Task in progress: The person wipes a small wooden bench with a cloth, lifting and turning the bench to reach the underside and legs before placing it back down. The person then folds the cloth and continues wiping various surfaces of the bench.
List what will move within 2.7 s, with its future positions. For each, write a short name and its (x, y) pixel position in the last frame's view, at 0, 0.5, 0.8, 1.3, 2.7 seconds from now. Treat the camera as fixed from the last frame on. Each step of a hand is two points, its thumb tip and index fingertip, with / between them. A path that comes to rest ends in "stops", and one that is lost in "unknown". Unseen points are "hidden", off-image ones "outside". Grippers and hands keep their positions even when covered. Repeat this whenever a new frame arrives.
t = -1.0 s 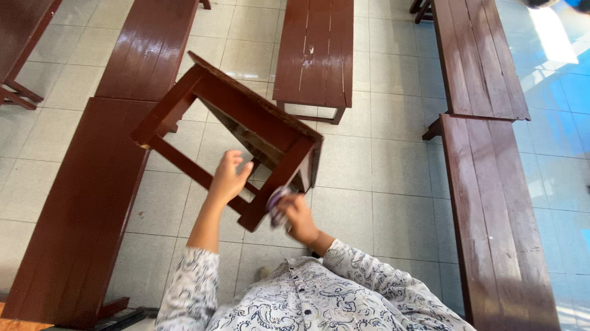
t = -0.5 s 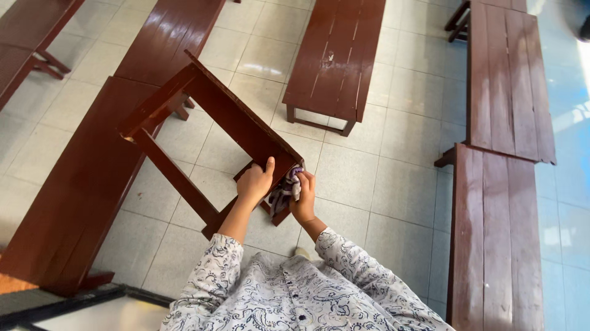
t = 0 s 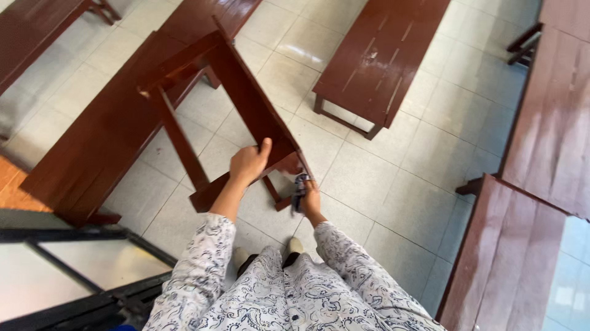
small brown wooden bench: (235, 120) (226, 120) (205, 144) (176, 171) (276, 207)
purple patterned cloth: (300, 191) (297, 185) (259, 205) (217, 234) (321, 254)
left hand: (269, 141)/(259, 162) (248, 151)/(236, 176) (181, 183)/(185, 201) (130, 202)/(93, 204) (238, 264)/(219, 280)
right hand: (306, 189)/(303, 175) (305, 175)/(292, 173) (261, 179)/(254, 184) (219, 213)/(213, 214) (311, 235)/(307, 223)

